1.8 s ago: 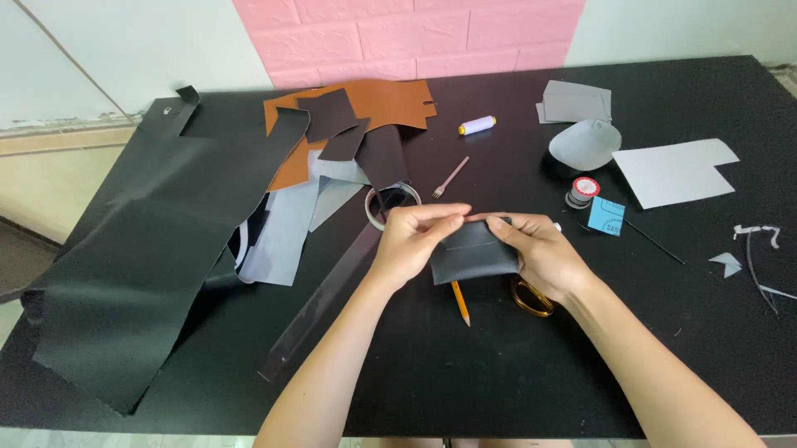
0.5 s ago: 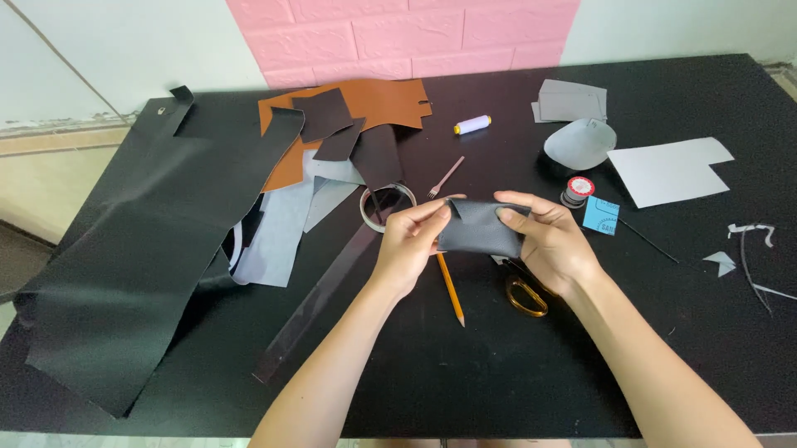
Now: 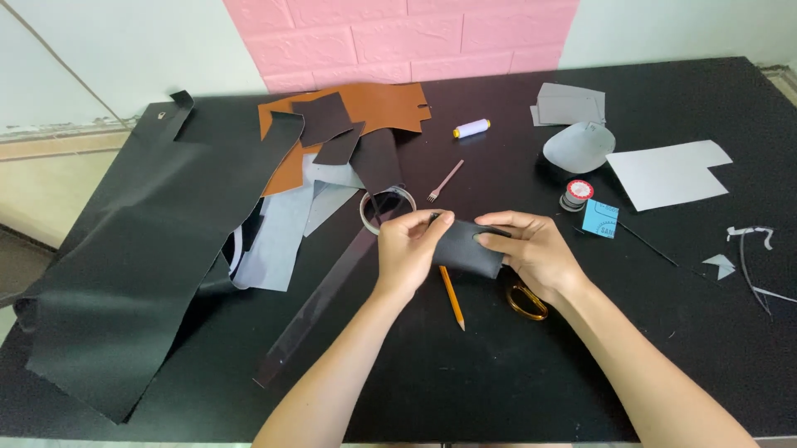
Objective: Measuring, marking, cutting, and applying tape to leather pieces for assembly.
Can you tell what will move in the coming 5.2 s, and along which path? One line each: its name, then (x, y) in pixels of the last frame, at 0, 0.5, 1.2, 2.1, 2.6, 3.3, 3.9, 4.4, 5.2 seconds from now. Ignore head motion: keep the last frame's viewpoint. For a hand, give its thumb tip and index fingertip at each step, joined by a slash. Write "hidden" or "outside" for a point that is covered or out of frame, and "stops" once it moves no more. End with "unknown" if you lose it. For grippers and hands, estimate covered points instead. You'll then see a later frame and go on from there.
black leather pouch with grey-lined flap: (470, 248) (476, 275) (402, 291) stops
white tape roll: (387, 208) (387, 208) (387, 208) (448, 201) (467, 223) (477, 231) (480, 231) (475, 232) (442, 220)
scissors with amber handles: (523, 296) (523, 296) (523, 296) (523, 296) (523, 296) (523, 296) (523, 296) (523, 296) (504, 270)
yellow pencil: (451, 295) (451, 295) (451, 295) (451, 295) (451, 295) (451, 295) (451, 295) (451, 295) (479, 273)
left hand: (455, 217)/(450, 211) (464, 242)/(458, 250) (392, 278)/(387, 266) (456, 233)/(455, 228) (459, 252)/(462, 232) (484, 246)/(470, 239) (471, 244)/(477, 218) (480, 265)/(481, 209) (459, 233)/(453, 201)
right hand: (480, 238)/(475, 219) (496, 263)/(487, 241) (442, 271)/(429, 249) (458, 231)/(457, 183) (483, 211)/(472, 196) (483, 224)/(466, 218) (497, 214)/(472, 217) (482, 222)/(472, 193) (525, 303)/(521, 269)

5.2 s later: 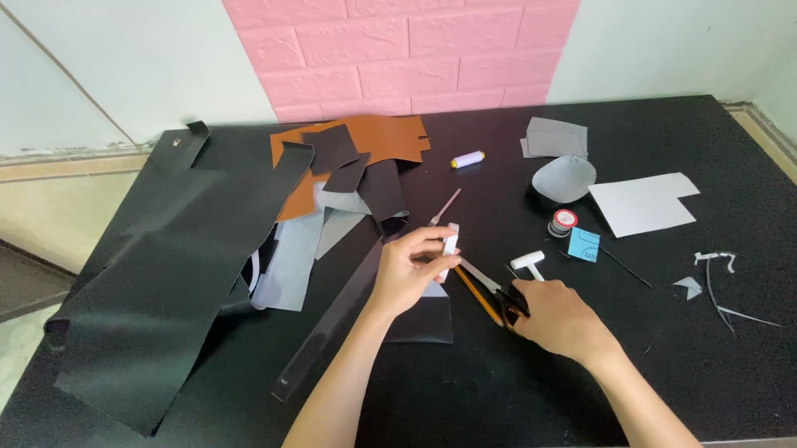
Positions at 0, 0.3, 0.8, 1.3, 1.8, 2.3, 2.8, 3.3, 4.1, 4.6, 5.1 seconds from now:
black leather pouch with grey-lined flap: (423, 319) (423, 319) (423, 319) (423, 319) (423, 319) (423, 319) (423, 319) (423, 319) (412, 282) (406, 287) (401, 293)
white tape roll: (447, 250) (446, 246) (444, 250) (447, 252) (449, 253) (424, 230) (469, 233) stops
scissors with amber handles: (501, 292) (514, 291) (524, 277) (515, 267) (516, 267) (518, 284) (520, 277) (516, 285) stops
left hand: (461, 261)/(456, 231) (457, 258)/(449, 226) (457, 263)/(453, 238) (461, 269)/(456, 245) (461, 269)/(455, 246) (436, 233)/(414, 204) (465, 258)/(472, 222) (398, 237)/(401, 225) (400, 255)/(389, 220) (406, 263)/(399, 232) (406, 265)/(393, 230)
right hand: (520, 322)/(516, 290) (527, 312)/(525, 287) (539, 311)/(518, 270) (541, 287)/(510, 260) (534, 286)/(514, 268) (523, 313)/(523, 283) (527, 304)/(533, 271) (465, 281)/(463, 260) (431, 255)/(426, 257) (432, 250)/(420, 251) (430, 250)/(415, 254)

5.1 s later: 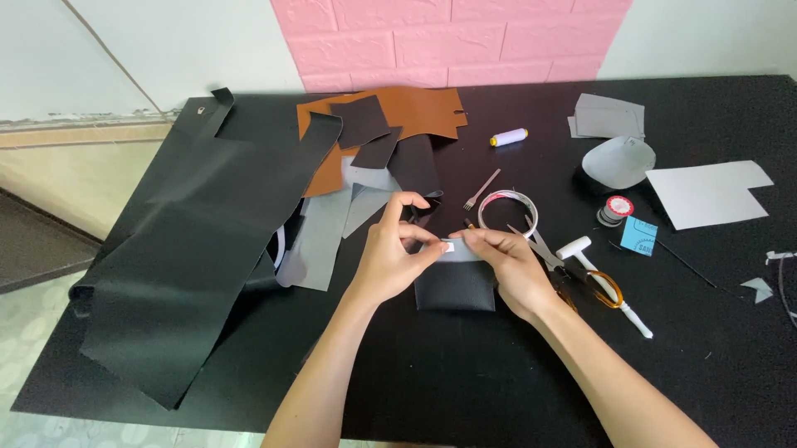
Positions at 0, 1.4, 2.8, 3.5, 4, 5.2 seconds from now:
black leather pouch with grey-lined flap: (455, 279) (450, 269) (467, 276) (464, 282) (468, 283) (470, 282)
left hand: (442, 248)/(429, 209) (449, 220)/(451, 236) (456, 248)/(458, 232) stops
right hand: (468, 232)/(451, 236) (457, 251)/(455, 221) (470, 246)/(480, 214) (456, 259)/(467, 221) (455, 260)/(482, 232) (459, 260)/(489, 240)

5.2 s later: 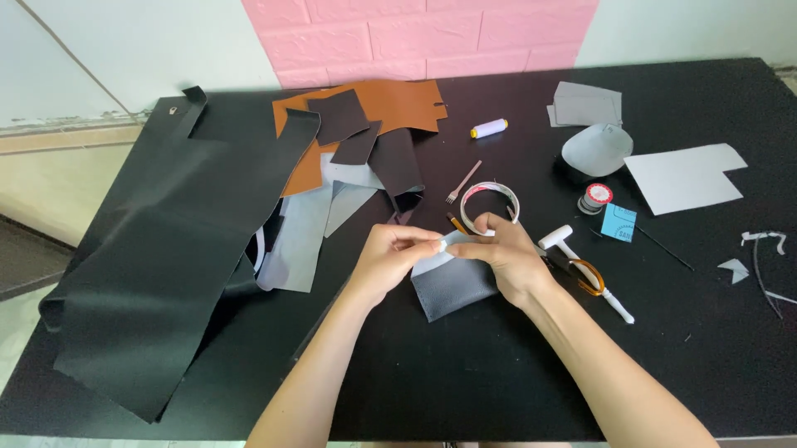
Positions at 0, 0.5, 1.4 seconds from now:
right hand: (442, 256)/(472, 234) (439, 255)/(460, 225) (453, 243)/(452, 220)

